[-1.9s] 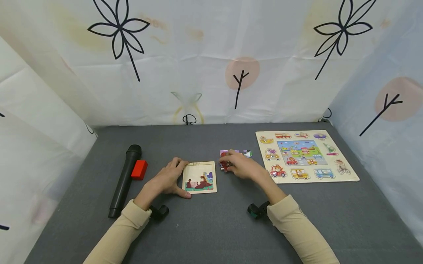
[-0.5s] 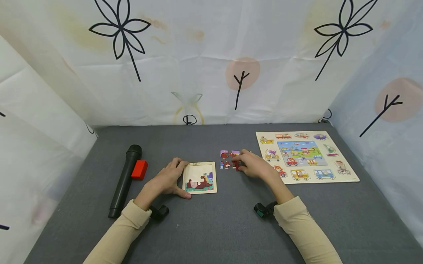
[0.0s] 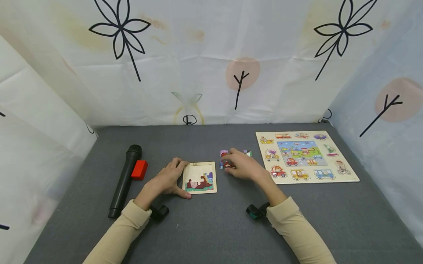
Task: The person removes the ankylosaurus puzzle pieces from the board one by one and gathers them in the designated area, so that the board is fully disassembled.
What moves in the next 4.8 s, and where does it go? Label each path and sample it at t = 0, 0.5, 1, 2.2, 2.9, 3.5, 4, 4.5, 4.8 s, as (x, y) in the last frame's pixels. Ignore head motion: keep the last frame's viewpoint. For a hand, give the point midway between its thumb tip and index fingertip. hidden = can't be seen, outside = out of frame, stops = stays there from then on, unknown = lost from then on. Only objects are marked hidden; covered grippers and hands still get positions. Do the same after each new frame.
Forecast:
blue and purple puzzle piece: (210, 177) (210, 177) (210, 176) (208, 175) (244, 164) (249, 164) stops
right hand: (221, 166) (203, 179) (203, 180) (204, 178) (240, 167) (246, 166) (245, 166) (235, 165) (222, 168)

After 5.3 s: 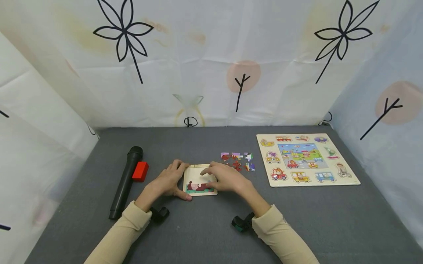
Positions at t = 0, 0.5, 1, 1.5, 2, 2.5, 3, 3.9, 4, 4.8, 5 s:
pink and green puzzle piece: (191, 188) (191, 188) (191, 188) (191, 188) (190, 188) (189, 189) (193, 187) (221, 180) (223, 179) stops
right hand: (202, 182) (189, 190) (187, 193) (188, 193) (186, 191) (185, 191) (189, 188) (218, 181) (220, 181) stops

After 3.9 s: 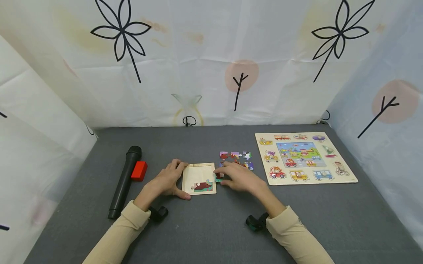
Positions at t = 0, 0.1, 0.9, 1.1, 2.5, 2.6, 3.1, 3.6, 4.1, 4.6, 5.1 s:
dark red puzzle piece with green edge: (199, 187) (199, 187) (199, 187) (199, 187) (199, 187) (199, 187) (199, 187) (198, 187) (197, 186) (204, 185) (223, 180)
right hand: (216, 180) (219, 180) (221, 180) (222, 180) (194, 189) (193, 190) (195, 194) (195, 191) (193, 192) (199, 190) (217, 184)

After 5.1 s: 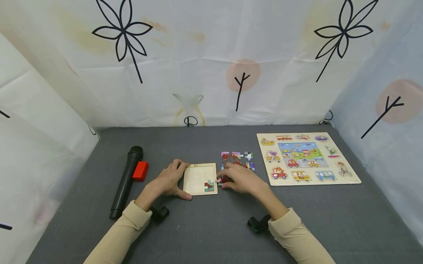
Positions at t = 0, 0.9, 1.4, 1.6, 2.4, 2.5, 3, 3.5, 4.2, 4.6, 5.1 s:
dark red puzzle piece with green edge: (224, 180) (238, 177) (238, 177) (238, 177) hidden hidden hidden (240, 177) stops
right hand: (218, 184) (234, 180) (234, 179) (233, 179) (225, 179) (222, 179) (205, 188) (205, 192) stops

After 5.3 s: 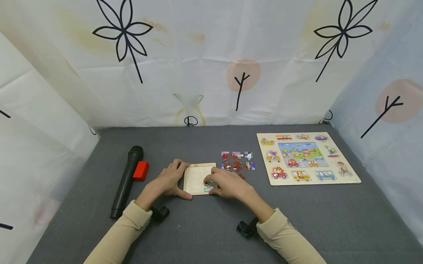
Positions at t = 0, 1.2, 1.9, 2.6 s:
teal and red puzzle piece: (209, 186) (240, 178) (251, 177) (252, 177)
right hand: (205, 191) (232, 183) (247, 179) (249, 180)

